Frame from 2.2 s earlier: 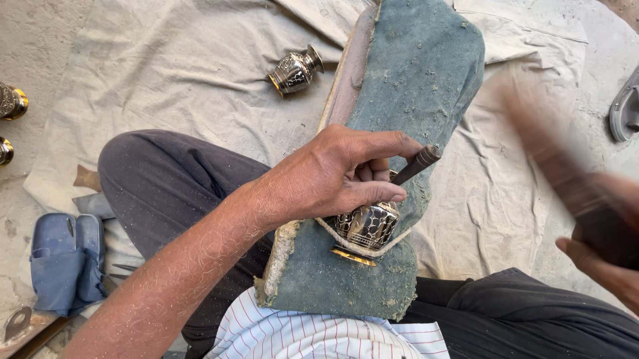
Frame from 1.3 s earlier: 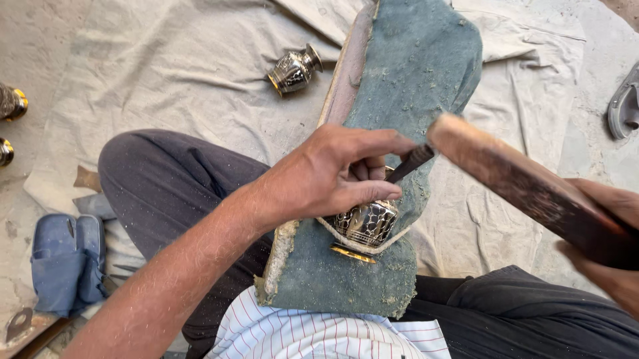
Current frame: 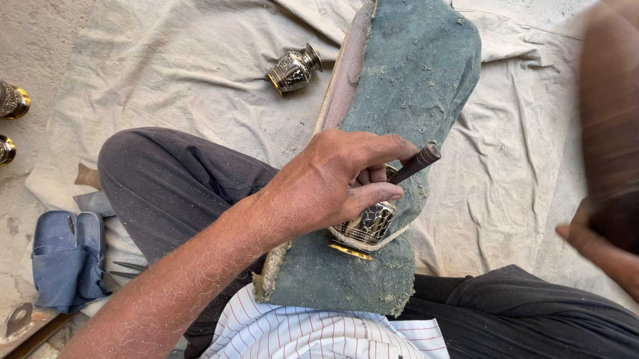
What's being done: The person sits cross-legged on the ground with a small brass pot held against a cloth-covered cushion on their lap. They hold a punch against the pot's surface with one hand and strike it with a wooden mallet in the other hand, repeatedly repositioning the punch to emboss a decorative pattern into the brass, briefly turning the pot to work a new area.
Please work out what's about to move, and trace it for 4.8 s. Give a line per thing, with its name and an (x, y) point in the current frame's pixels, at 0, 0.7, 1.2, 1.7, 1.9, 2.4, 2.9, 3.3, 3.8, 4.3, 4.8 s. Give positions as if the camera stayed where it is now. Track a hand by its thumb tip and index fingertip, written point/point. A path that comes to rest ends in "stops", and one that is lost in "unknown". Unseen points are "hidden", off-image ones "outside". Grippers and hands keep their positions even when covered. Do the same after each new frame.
dark metal punch: (413, 166) (414, 164) (412, 165) (403, 161) (407, 171) (348, 137) (380, 160) (396, 186) stops
wooden mallet: (612, 135) (630, 160) (626, 195) (628, 164) (626, 154) (507, 201) (460, 215) (571, 247) (531, 197) (569, 144) (511, 196)
left hand: (400, 201)/(413, 157) (402, 199)/(413, 152) (402, 197)/(414, 155) (393, 194)/(401, 154) (398, 202)/(408, 157) (364, 167)/(359, 125) (387, 194)/(383, 167) (395, 215)/(400, 169) (392, 213)/(397, 167) stops
right hand: (554, 228)/(576, 232) (565, 233)/(579, 204) (547, 242)/(564, 200) (568, 226)/(586, 243) (556, 232)/(573, 238) (467, 253)/(482, 206) (423, 262)/(429, 219) (499, 256)/(531, 202) (551, 251)/(561, 195) (547, 243)/(556, 223) (540, 231)/(555, 238)

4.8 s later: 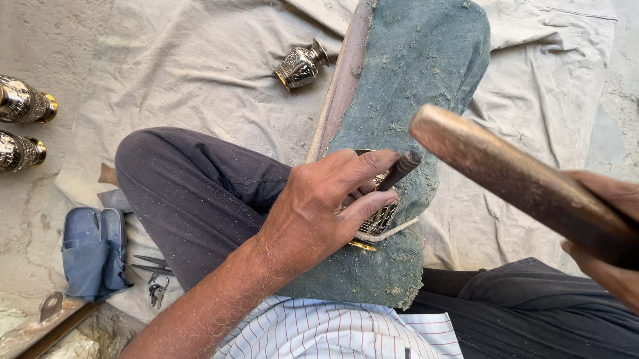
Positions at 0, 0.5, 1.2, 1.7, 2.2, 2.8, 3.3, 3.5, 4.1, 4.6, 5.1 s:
dark metal punch: (397, 173) (395, 175) (397, 177) (397, 182) (398, 182) (398, 186) (364, 190) (348, 182) (360, 187) (424, 206) (444, 225)
wooden mallet: (529, 187) (580, 142) (539, 189) (542, 190) (578, 185) (539, 198) (425, 207) (427, 208) (450, 208) (554, 247) (487, 269)
left hand: (393, 205)/(394, 158) (393, 205)/(394, 160) (392, 207)/(399, 163) (390, 210)/(400, 164) (389, 211)/(404, 165) (396, 211)/(404, 169) (356, 208)/(363, 172) (345, 204)/(344, 165) (364, 212)/(366, 177) (421, 231)/(432, 192) (414, 232)/(440, 214)
right hand: (561, 224)/(578, 231) (561, 235)/(578, 241) (559, 243)/(577, 242) (550, 253)/(565, 226) (560, 262)/(568, 214) (559, 256)/(574, 216) (405, 251)/(408, 201) (401, 263)/(405, 212) (411, 246)/(419, 208) (469, 300)/(491, 265) (447, 331)/(467, 299)

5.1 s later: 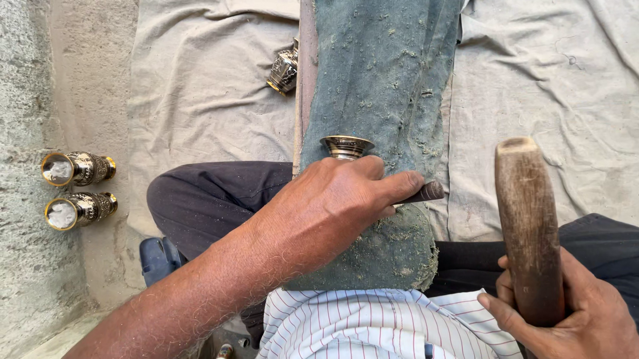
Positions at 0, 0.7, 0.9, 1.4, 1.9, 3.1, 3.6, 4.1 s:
wooden mallet: (530, 231) (525, 244) (538, 242) (544, 237) (567, 238) (560, 224) (567, 220) (529, 242)
left hand: (386, 209)/(413, 184) (387, 208)/(415, 183) (391, 205)/(419, 184) (387, 203)/(420, 185) (387, 213)/(421, 184) (387, 207)/(416, 181) (386, 221)/(417, 183) (384, 222)/(420, 183)
right hand: (491, 307)/(512, 268) (496, 297)/(519, 267) (490, 290)/(512, 270) (501, 301)/(521, 273) (512, 299)/(537, 288) (510, 277)/(531, 252) (509, 287)/(530, 261) (521, 308)/(543, 279)

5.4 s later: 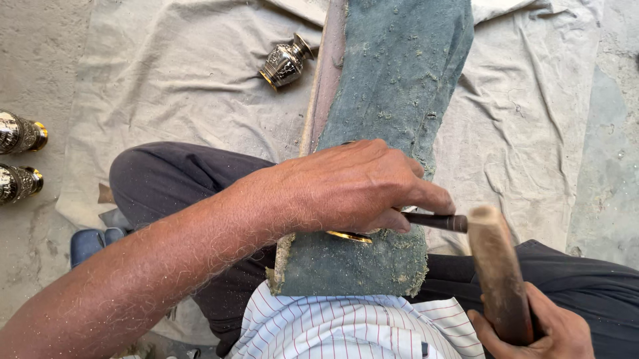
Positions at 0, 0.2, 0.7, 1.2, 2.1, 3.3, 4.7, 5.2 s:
dark metal punch: (432, 221) (432, 222) (429, 224) (388, 167) (355, 132) (385, 131) (378, 136) (376, 127)
wooden mallet: (498, 276) (526, 283) (532, 286) (477, 259) (535, 268) (622, 63) (553, 141) (551, 123)
left hand: (404, 239)/(453, 211) (403, 240)/(452, 212) (393, 241)/(442, 217) (366, 195)/(388, 157) (360, 166)/(358, 122) (376, 169)/(388, 117) (374, 172)/(390, 121) (377, 162)/(380, 118)
right hand: (473, 309)/(497, 292) (480, 317)/(503, 301) (496, 319)/(521, 298) (442, 298)/(457, 276) (441, 264)/(462, 234) (592, 187)/(612, 179) (581, 175)/(596, 134) (601, 154)/(629, 157)

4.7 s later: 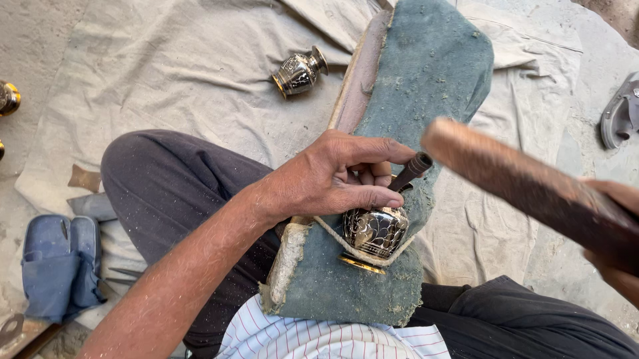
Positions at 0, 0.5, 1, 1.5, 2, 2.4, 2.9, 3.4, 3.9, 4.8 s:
dark metal punch: (408, 174) (405, 164) (405, 168) (415, 166) (432, 183) (432, 182) (429, 179) (426, 176) (425, 174) (425, 170)
wooden mallet: (539, 194) (533, 176) (528, 178) (605, 176) (540, 207) (539, 206) (536, 200) (560, 178) (540, 185) (620, 237)
left hand: (400, 208)/(421, 161) (402, 198)/(408, 155) (400, 202)/(407, 156) (411, 203)/(414, 158) (417, 216)/(442, 167) (418, 215)/(438, 170) (414, 212)/(431, 169) (412, 210)/(431, 161) (413, 209)/(426, 162) (413, 205)/(428, 158)
right hand: (559, 229)/(576, 195) (571, 211)/(594, 217) (560, 221)/(579, 191) (543, 243)/(573, 203) (546, 258)/(565, 224) (543, 256)/(567, 227) (552, 258)/(565, 204) (547, 250)/(570, 206) (548, 238)/(573, 187) (553, 217)/(566, 207)

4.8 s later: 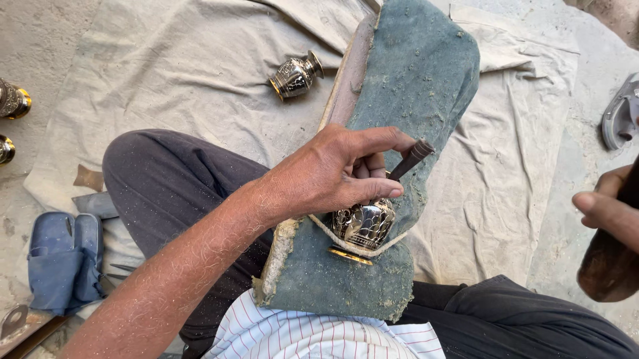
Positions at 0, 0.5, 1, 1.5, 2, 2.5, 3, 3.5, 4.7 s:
dark metal punch: (408, 163) (265, 146) (354, 199) (422, 229) (419, 225) (420, 220) (425, 219) (421, 223) (403, 219)
wooden mallet: (617, 234) (523, 327) (522, 256) (499, 244) (477, 233) (450, 225) (507, 265) (500, 201) (534, 244)
left hand: (397, 196)/(412, 151) (269, 169)/(266, 138) (354, 231)/(352, 191) (407, 244)/(428, 209) (403, 242)/(424, 210) (405, 241)/(422, 207) (410, 239)/(427, 205) (406, 242)/(422, 207) (395, 240)/(404, 205)
right hand: (549, 215)/(563, 206) (424, 290)/(462, 281) (441, 260)/(462, 249) (465, 286)/(479, 266) (482, 270)/(484, 252) (481, 268)/(475, 256) (477, 258)/(481, 249) (470, 268)/(474, 255) (489, 267)/(495, 262)

